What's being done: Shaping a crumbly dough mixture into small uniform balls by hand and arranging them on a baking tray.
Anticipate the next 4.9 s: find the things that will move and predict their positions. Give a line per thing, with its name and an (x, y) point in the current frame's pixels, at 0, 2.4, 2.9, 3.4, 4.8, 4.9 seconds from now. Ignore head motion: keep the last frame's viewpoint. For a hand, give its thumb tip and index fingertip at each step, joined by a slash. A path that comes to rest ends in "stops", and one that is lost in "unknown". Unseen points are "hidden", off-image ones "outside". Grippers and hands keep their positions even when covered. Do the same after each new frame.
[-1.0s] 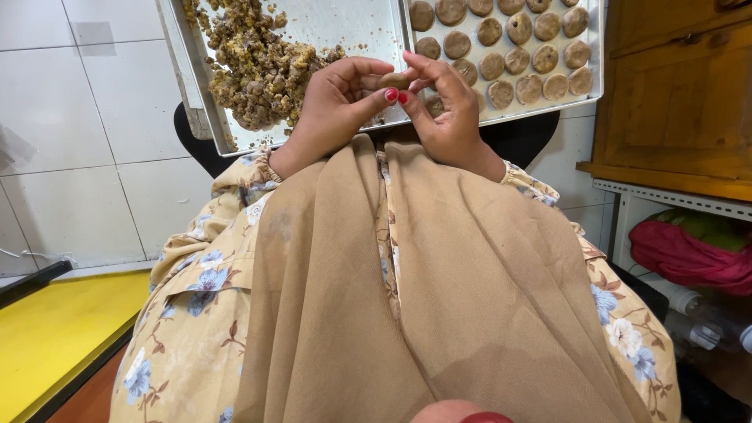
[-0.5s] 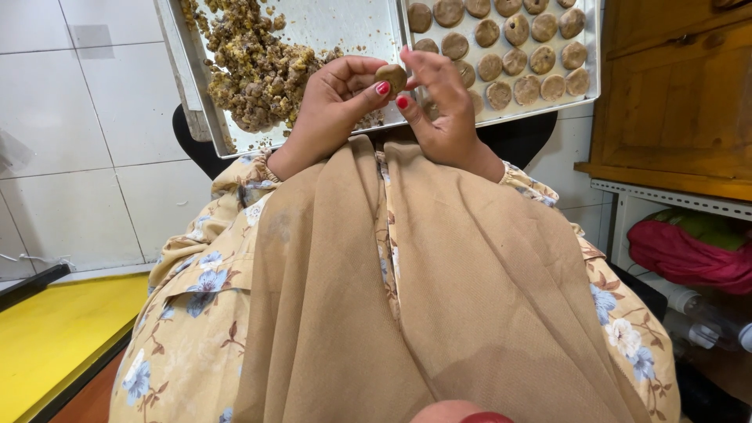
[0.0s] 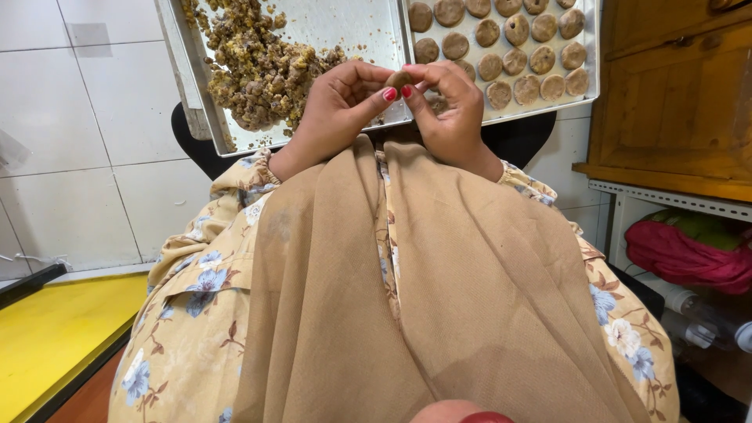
left hand: (394, 95)/(395, 79) (337, 91)/(342, 77) (330, 90)/(337, 79) (296, 79)/(311, 82) (233, 72)/(273, 73) (234, 70)/(274, 71)

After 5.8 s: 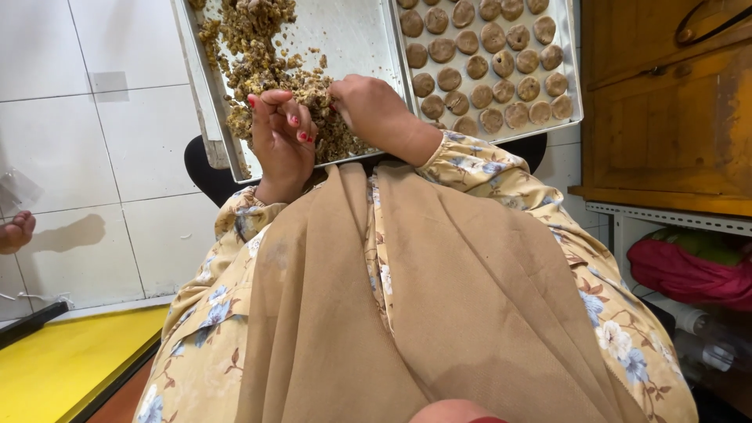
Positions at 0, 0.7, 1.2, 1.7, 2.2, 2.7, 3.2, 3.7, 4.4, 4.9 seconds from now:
small brown dough ball: (330, 96) (349, 84) (372, 64) (364, 87) (372, 86) (385, 112) (396, 112) (392, 117) (390, 117) (386, 94)
left hand: (253, 99)/(287, 100) (257, 99)/(292, 99) (347, 106)/(342, 94) (351, 95)/(356, 74) (372, 101)/(370, 84) (344, 92)/(338, 76) (285, 32)/(278, 20) (302, 40)/(297, 36) (307, 42)/(304, 39) (308, 43)/(304, 42)
right hand: (339, 103)/(340, 110) (347, 93)/(339, 78) (366, 78)/(367, 60) (367, 98)/(356, 78) (371, 89)/(357, 81) (377, 93)/(362, 94) (386, 82)/(393, 113) (382, 88)/(383, 112) (379, 87)/(379, 112) (375, 95)/(369, 84)

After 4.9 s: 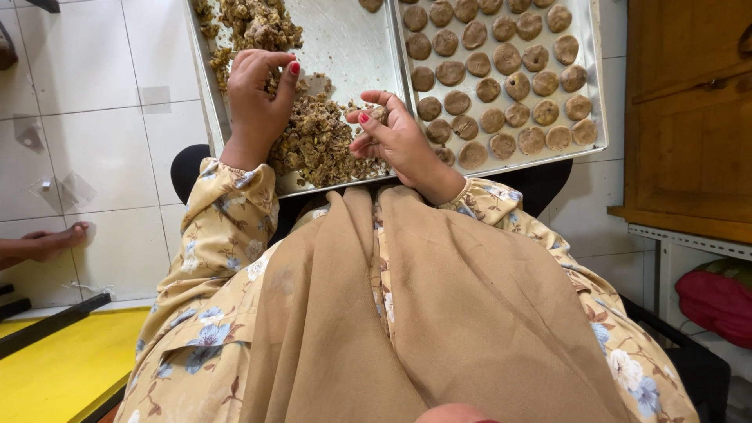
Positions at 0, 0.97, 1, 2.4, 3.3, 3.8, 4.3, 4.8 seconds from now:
small brown dough ball: (376, 115) (372, 117) (372, 117) (370, 116) (392, 118) hidden hidden hidden
left hand: (295, 66)/(293, 64) (294, 67)/(292, 66) (294, 67)/(293, 66) (312, 88)/(313, 80) (360, 116)/(362, 107) (329, 82)/(346, 67) (256, 108)/(291, 38) (240, 125)/(264, 52)
right hand: (363, 117)/(360, 104) (362, 121)/(356, 106) (363, 120)/(355, 107) (363, 126)/(355, 106) (389, 125)/(384, 111) (339, 118)/(329, 93) (325, 97)/(331, 33) (328, 75)/(341, 9)

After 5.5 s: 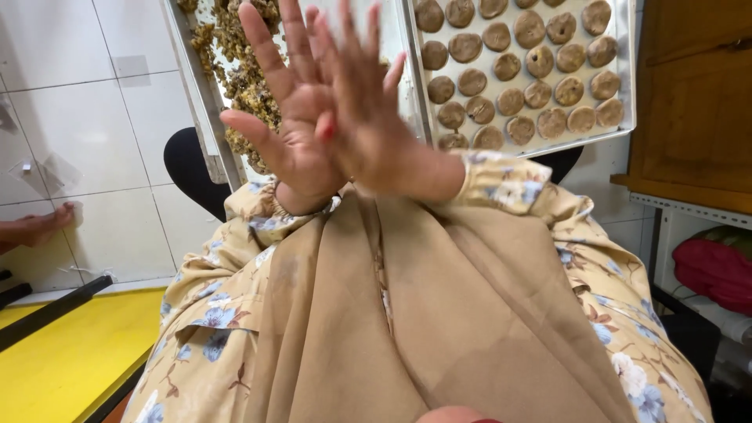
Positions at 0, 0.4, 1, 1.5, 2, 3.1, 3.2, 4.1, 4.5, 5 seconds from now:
small brown dough ball: hidden hidden (350, 127) (360, 123) (371, 120) (369, 137) (367, 137) (396, 117) (393, 118) (395, 129)
left hand: (233, 126)/(260, 24) (216, 131)/(237, 25) (228, 109)/(278, 12) (243, 101)/(299, 20) (371, 86)/(374, 35) (301, 98)/(360, 36) (291, 101)/(347, 34) (389, 123)/(389, 103) (388, 128)/(384, 109) (391, 135)/(392, 114)
right hand: (337, 87)/outside (320, 142)/(329, 46) unknown

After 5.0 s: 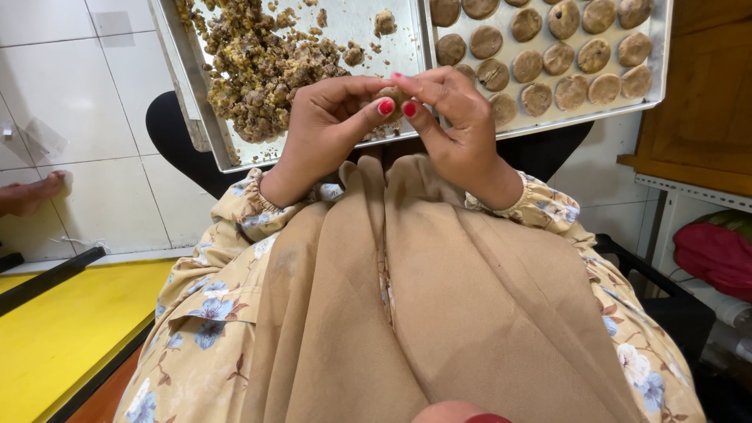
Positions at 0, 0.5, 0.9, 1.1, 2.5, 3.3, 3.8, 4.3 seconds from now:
small brown dough ball: (394, 100) (396, 112) (404, 134) (405, 144) (405, 165) (389, 154) (397, 161) (405, 170)
left hand: (389, 106)/(391, 83) (383, 109)/(390, 100) (396, 137)/(405, 121) (399, 147)/(405, 129) (398, 168)/(400, 142) (385, 157)/(382, 141) (395, 167)/(392, 142) (397, 175)/(394, 153)
right hand: (405, 108)/(401, 77) (401, 129)/(407, 92) (419, 140)/(415, 108) (419, 153)/(415, 124) (418, 168)/(415, 149) (399, 182)/(399, 143) (412, 174)/(406, 148) (417, 183)/(414, 158)

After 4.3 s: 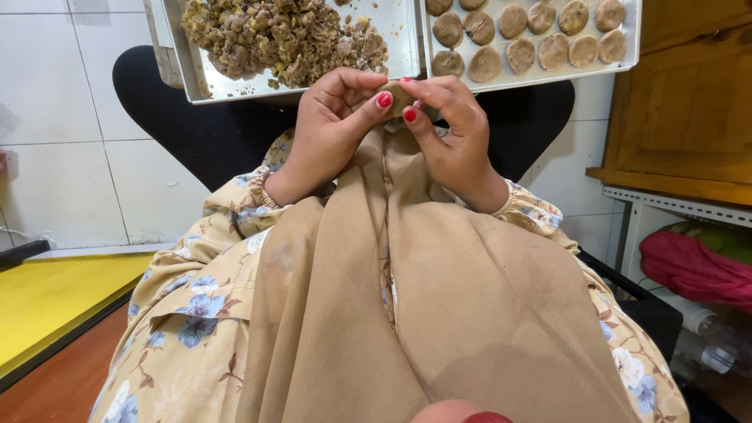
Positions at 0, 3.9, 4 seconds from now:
left hand: (388, 104)/(385, 83) outside outside
right hand: (409, 110)/(406, 82) outside outside

